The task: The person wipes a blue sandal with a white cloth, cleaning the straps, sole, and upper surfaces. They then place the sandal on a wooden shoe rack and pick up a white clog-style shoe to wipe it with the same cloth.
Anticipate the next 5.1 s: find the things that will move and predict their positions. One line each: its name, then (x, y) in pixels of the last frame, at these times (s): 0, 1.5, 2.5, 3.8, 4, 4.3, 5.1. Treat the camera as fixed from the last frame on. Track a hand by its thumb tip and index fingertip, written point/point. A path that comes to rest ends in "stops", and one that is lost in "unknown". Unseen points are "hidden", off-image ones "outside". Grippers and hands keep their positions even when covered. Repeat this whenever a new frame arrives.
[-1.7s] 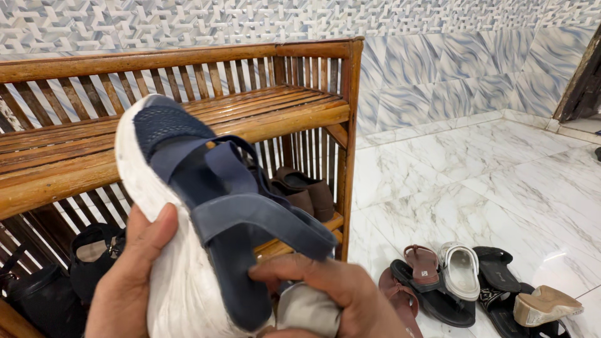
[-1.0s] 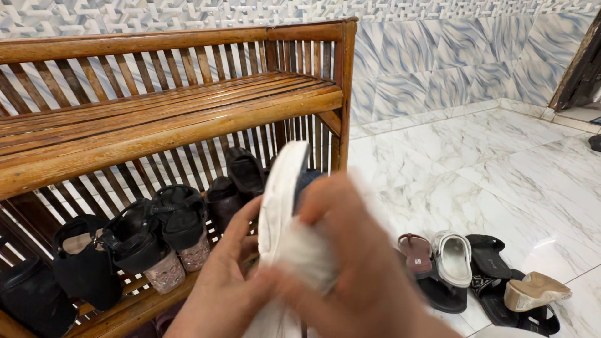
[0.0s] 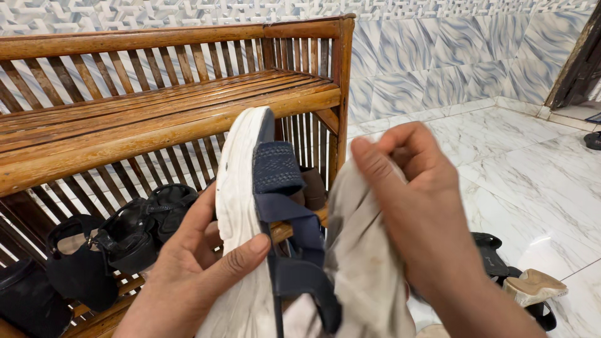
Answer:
blue sandal with white sole: (261, 230) (296, 249) (264, 248) (160, 187) (149, 182) (229, 198) (186, 230)
white cloth: (364, 253) (379, 212) (327, 283) (272, 241) (278, 241) (290, 210) (286, 250)
left hand: (260, 241)/(225, 189) (278, 302)/(263, 201) (267, 294)/(229, 178) (117, 165)/(190, 150) (131, 175)/(192, 163) (157, 193)/(202, 182) (178, 226)/(203, 210)
right hand: (358, 151)/(367, 161) (356, 157)/(362, 135) (306, 217)/(296, 191) (247, 318)/(233, 278) (275, 282)/(262, 253) (295, 236)/(282, 213) (287, 234)/(290, 199)

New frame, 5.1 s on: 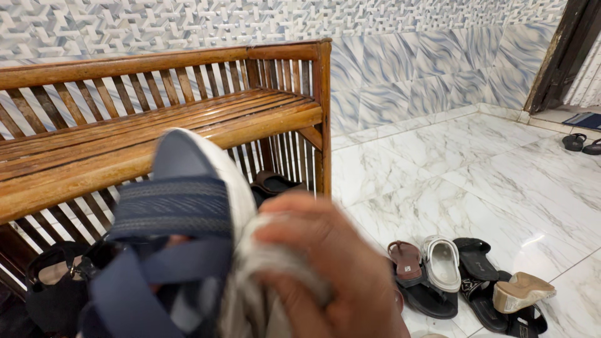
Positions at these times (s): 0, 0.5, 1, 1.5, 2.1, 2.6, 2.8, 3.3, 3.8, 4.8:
blue sandal with white sole: (174, 258) (206, 262) (222, 267) (235, 224) (222, 242) (277, 211) (257, 304) (245, 307) (213, 275) (192, 281)
white cloth: (268, 282) (296, 269) (265, 254) (225, 284) (242, 274) (232, 275) (265, 249) (260, 249) (302, 276) (325, 304)
left hand: (165, 256)/(192, 236) (186, 259)/(201, 237) (224, 259)/(198, 200) (222, 232)/(192, 193) (206, 231)/(182, 201) (229, 251)/(196, 184) (236, 266)/(212, 190) (227, 250)/(176, 189) (165, 231)/(172, 211) (142, 245)/(158, 223)
right hand: (270, 264)/(270, 231) (289, 249)/(294, 214) (248, 269)/(251, 232) (243, 289)/(241, 257) (245, 286)/(241, 261) (251, 283)/(248, 256) (270, 245)/(268, 222) (262, 257)/(261, 235) (303, 227)/(306, 200) (330, 238)/(316, 229)

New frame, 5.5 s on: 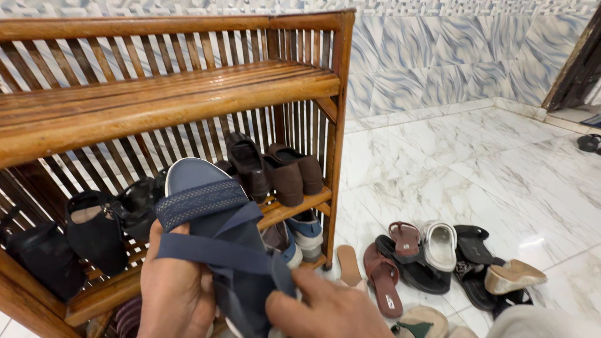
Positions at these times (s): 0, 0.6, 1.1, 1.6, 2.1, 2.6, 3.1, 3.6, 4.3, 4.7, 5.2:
blue sandal with white sole: (224, 244) (246, 303) (251, 311) (247, 288) (253, 277) (257, 263) (261, 255) (247, 259) stops
white cloth: hidden hidden hidden outside outside (272, 327) (275, 318) outside outside outside outside
left hand: (181, 219)/(181, 205) (217, 284)/(225, 278) (229, 297)/(233, 288) (234, 280)/(234, 275) (235, 275)/(231, 270) (238, 260)/(240, 257) (243, 264)/(241, 261) (218, 334)/outside outside outside outside
right hand: (287, 324)/(280, 307) outside/(299, 335) outside/(281, 325) (264, 335)/(267, 306) (256, 310)/(269, 278) (252, 278)/(266, 257) (258, 272)/(269, 236) outside/(219, 328) outside outside outside/(253, 317)

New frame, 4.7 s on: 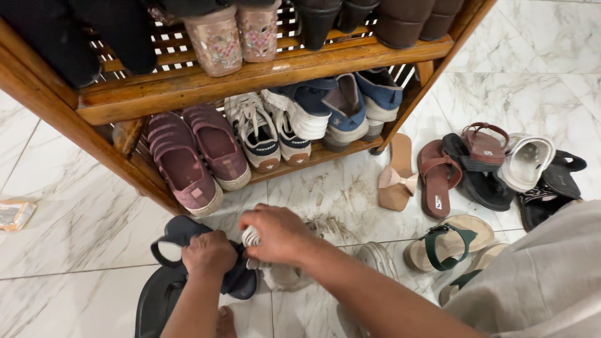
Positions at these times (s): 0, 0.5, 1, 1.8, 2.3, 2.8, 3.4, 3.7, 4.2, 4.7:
blue sandal with white sole: (208, 255) (271, 240) (462, 43) hidden hidden hidden hidden hidden outside hidden
white cloth: (291, 263) (366, 206) (501, 195) (594, 103) outside outside outside hidden outside (550, 115)
left hand: (225, 247)/(222, 242) (262, 204)/(257, 209) (322, 5)/(320, 27) outside unknown
right hand: (249, 255)/(244, 228) (317, 185)/(322, 160) (477, 29)/(462, 73) outside outside outside unknown

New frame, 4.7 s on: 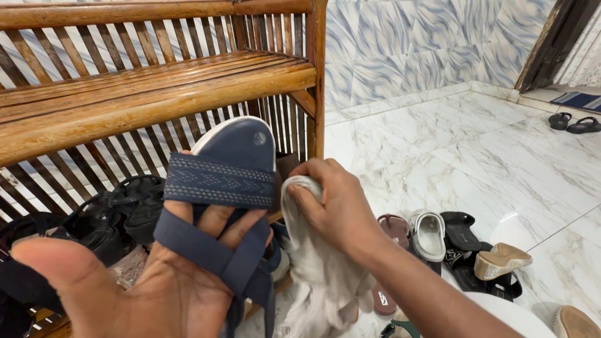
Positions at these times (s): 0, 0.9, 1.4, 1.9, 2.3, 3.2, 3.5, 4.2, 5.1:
blue sandal with white sole: (224, 221) (253, 229) (258, 240) (258, 222) (260, 228) (202, 216) (179, 207) (126, 196) (196, 190)
white cloth: (321, 268) (327, 254) (329, 248) (316, 194) (338, 239) (323, 271) (252, 267) (228, 324) (222, 283)
left hand: (53, 256)/(208, 182) (199, 217)/(245, 213) (183, 201)/(231, 222) (204, 194)/(249, 193) (219, 200)/(266, 205) (123, 196)/(197, 178) (89, 199)/(169, 174) outside/(84, 159) (135, 204)/(224, 187)
right hand: (296, 180)/(300, 167) (288, 173)/(289, 173) (294, 162)/(290, 161) (289, 168)/(308, 146) (310, 149)/(324, 148) (293, 190)/(306, 176) (245, 287)/(247, 235) (247, 337)/(222, 312) (256, 283)/(246, 239)

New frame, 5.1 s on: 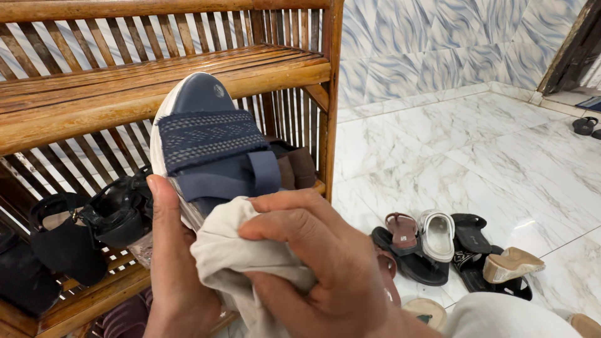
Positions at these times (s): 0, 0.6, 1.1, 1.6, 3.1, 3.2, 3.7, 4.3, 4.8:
blue sandal with white sole: (214, 174) (244, 176) (222, 206) (262, 222) (134, 169) (154, 185) (263, 225) (268, 245) (276, 218)
white cloth: (239, 258) (284, 255) (355, 227) (329, 180) (279, 297) (309, 285) (311, 238) (318, 284) (336, 267)
left hand: (159, 184)/(240, 173) (195, 188)/(247, 174) (139, 181)/(210, 164) (189, 188)/(245, 189) outside/(105, 131) (35, 189)/(119, 143) (291, 264)/(243, 209) (293, 274)/(253, 206) (297, 258)/(231, 199)
right hand: (270, 261)/(263, 218) (283, 219)/(277, 188) (356, 152)/(356, 132) (319, 180)/(325, 154) (297, 273)/(268, 250) (318, 247)/(294, 216) (325, 218)/(311, 189) (300, 216)/(286, 196) (322, 199)/(320, 170)

